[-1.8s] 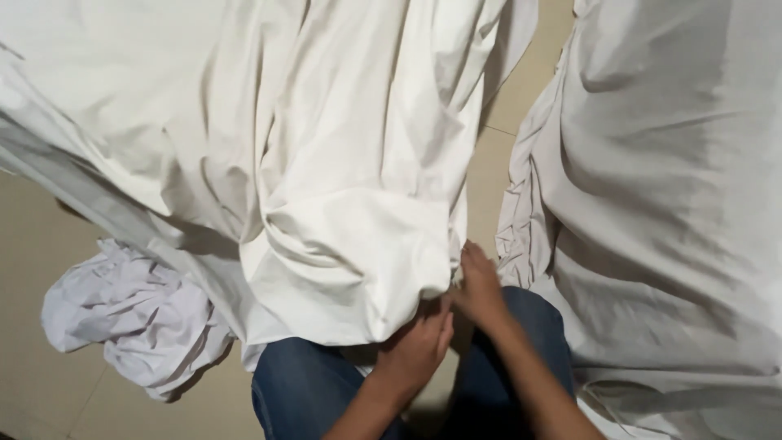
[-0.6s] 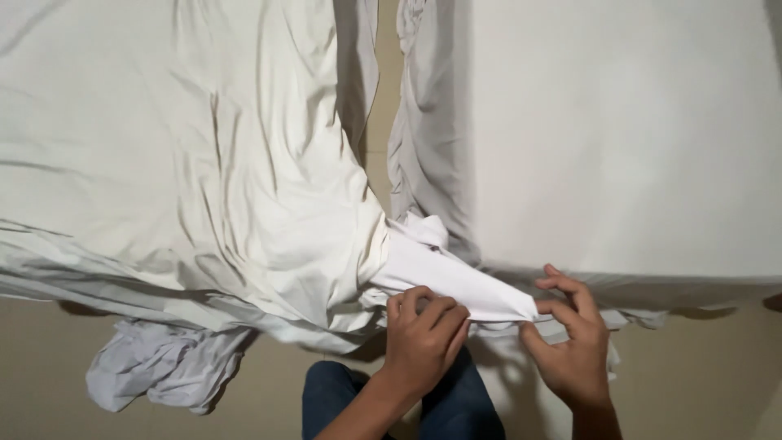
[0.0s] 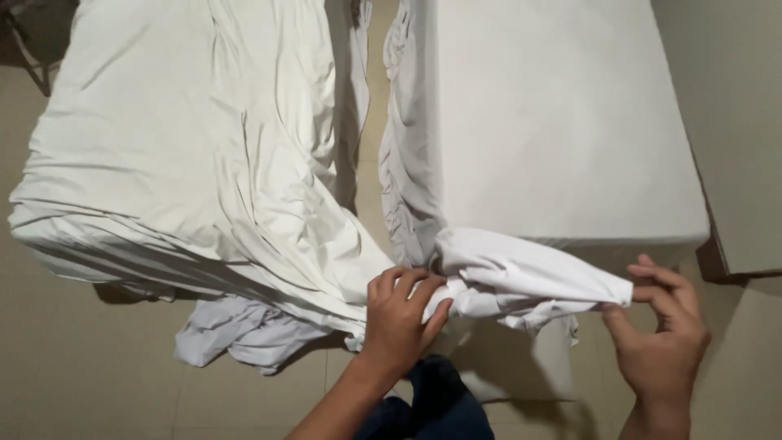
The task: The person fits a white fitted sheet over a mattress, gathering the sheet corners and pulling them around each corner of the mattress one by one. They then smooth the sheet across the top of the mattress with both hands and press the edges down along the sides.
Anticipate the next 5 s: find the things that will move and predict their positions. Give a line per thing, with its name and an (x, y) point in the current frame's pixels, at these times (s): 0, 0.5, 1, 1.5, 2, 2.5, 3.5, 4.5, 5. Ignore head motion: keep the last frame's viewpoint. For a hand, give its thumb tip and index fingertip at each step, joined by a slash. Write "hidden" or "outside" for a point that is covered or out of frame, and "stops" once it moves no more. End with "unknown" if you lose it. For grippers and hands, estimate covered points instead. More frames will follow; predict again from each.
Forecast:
white fitted sheet: (202, 141) (209, 90) stops
lavender-white cloth: (519, 279) (438, 313) stops
left hand: (447, 306)/(441, 282) (393, 339)/(374, 307) (334, 363)/(287, 338) (328, 377)/(280, 356) (237, 408)/(181, 392) outside outside outside outside
right hand: (609, 304)/(617, 298) (482, 315)/(485, 267) (425, 317)/(414, 257) (411, 317)/(393, 262) (337, 329)/(313, 276) (191, 375)/(155, 326) outside outside outside

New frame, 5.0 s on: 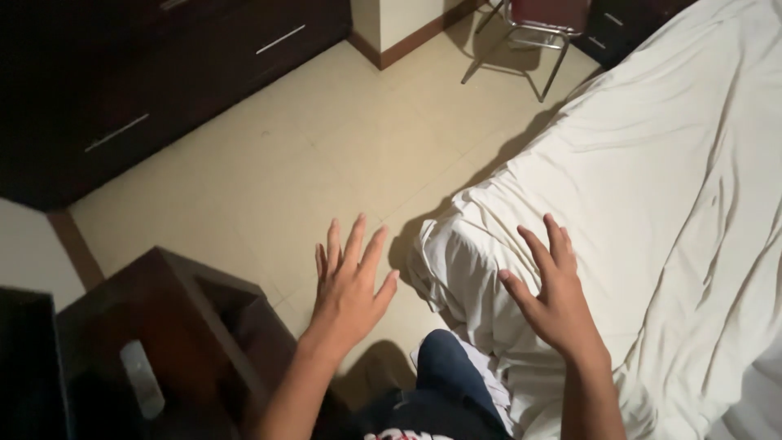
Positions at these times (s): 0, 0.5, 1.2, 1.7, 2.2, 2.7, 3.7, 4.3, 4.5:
white fitted sheet: (660, 208) (660, 208) (660, 208) (660, 208) (660, 208) (660, 208) (579, 279) (567, 280) (558, 273)
left hand: (396, 277)/(383, 231) (454, 172)/(457, 125) (513, 124)/(530, 86) (506, 125)/(536, 98) (505, 146)/(535, 127) (496, 209)/(514, 200) (471, 234)/(473, 231) (443, 237)/(446, 232) (439, 235)/(448, 232)
right hand: (502, 276)/(520, 230) (528, 181)/(555, 142) (567, 151)/(601, 126) (565, 161)/(613, 146) (535, 201)/(575, 192) (510, 244)/(520, 245) (485, 270)/(488, 272) (455, 279)/(459, 279) (436, 266)/(443, 263)

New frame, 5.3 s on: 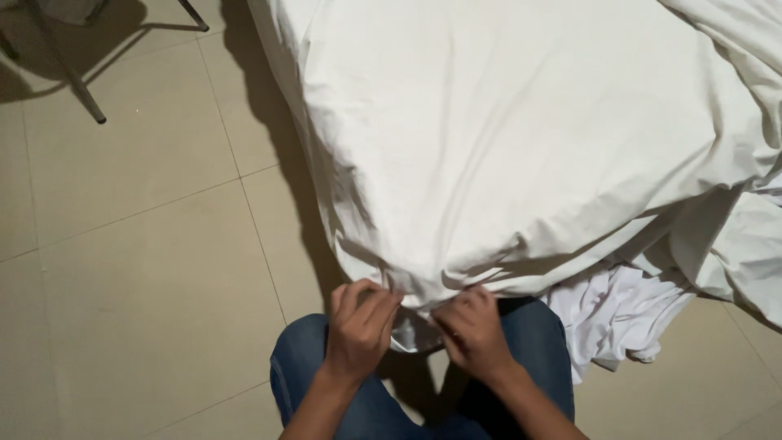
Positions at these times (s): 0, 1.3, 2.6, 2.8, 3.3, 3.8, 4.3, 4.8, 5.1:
white fitted sheet: (513, 122) (582, 104) outside stops
left hand: (396, 303)/(398, 292) (415, 282)/(412, 277) unknown
right hand: (435, 327)/(436, 316) (490, 273)/(484, 262) unknown

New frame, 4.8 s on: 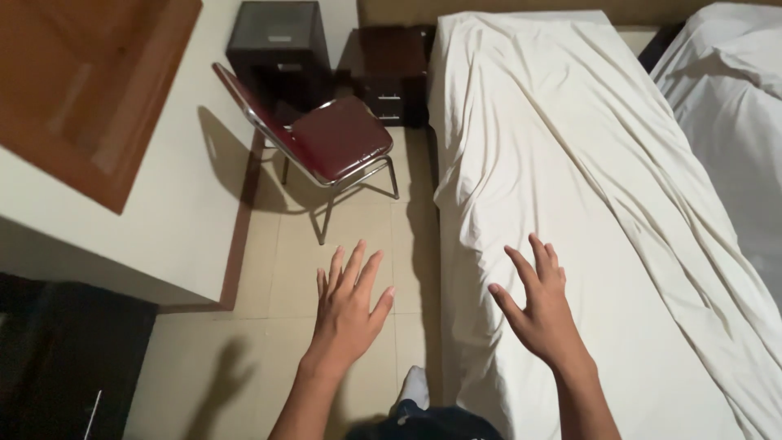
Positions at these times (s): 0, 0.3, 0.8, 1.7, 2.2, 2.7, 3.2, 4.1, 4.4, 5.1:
left hand: (391, 292)/(378, 252) (394, 230)/(382, 195) (367, 127)/(358, 97) (397, 45)/(395, 25) (455, 4)/outside outside outside outside (483, 15)/(501, 11) (441, 63)/(456, 58)
right hand: (491, 289)/(507, 250) (478, 233)/(492, 199) (444, 135)/(458, 102) (458, 59)/(476, 40) (508, 27)/(527, 10) (536, 5)/outside outside (497, 27)/(524, 27) (488, 44)/(513, 44) (439, 91)/(462, 89)

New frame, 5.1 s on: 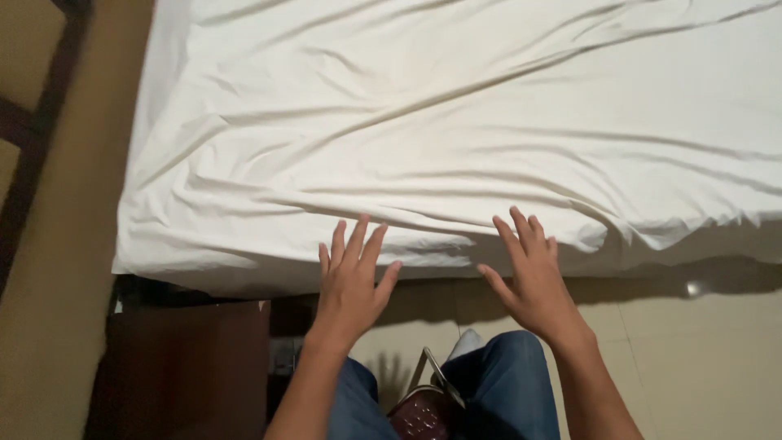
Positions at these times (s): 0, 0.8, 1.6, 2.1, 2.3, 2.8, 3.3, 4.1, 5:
white fitted sheet: (464, 128) (464, 128) (434, 139) (423, 148) (423, 148) (431, 149) (428, 148) (387, 150) (367, 150)
left hand: (398, 265)/(384, 227) (402, 343)/(392, 302) (410, 234)/(409, 206) (393, 241)/(395, 237) (401, 241)/(398, 233) (420, 206)/(422, 195) (426, 222)/(423, 217) (358, 240)/(356, 225) (305, 265)/(306, 254)
right hand: (483, 269)/(496, 218) (487, 347)/(504, 294) (457, 237)/(456, 207) (459, 251)/(455, 240) (451, 244)/(451, 237) (471, 205)/(470, 196) (480, 223)/(482, 218) (382, 249)/(382, 224) (359, 260)/(355, 252)

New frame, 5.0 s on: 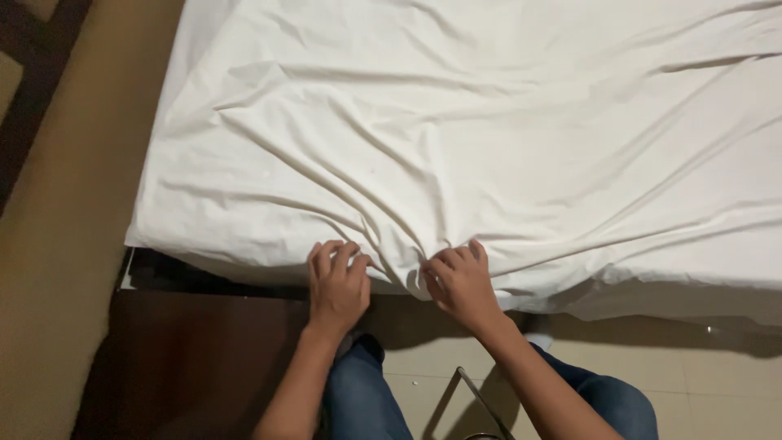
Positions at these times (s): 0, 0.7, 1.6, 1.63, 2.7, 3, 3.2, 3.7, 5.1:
white fitted sheet: (464, 141) (409, 151) (345, 160) (343, 161) (381, 145) (398, 144) (412, 144) (411, 149) (522, 161)
left hand: (364, 273)/(368, 261) (320, 256)/(318, 253) (237, 243)/(234, 234) (236, 241)/(233, 233) (235, 205)/(236, 196) (242, 194)/(242, 185) (221, 193)/(218, 190) (308, 191)/(302, 171) (535, 272)/(533, 256)
right hand: (430, 277)/(427, 267) (358, 260)/(359, 254) (266, 248)/(259, 228) (266, 246)/(261, 229) (259, 200)/(259, 192) (259, 195)/(260, 184) (257, 200)/(255, 192) (391, 189)/(382, 165) (580, 273)/(583, 252)

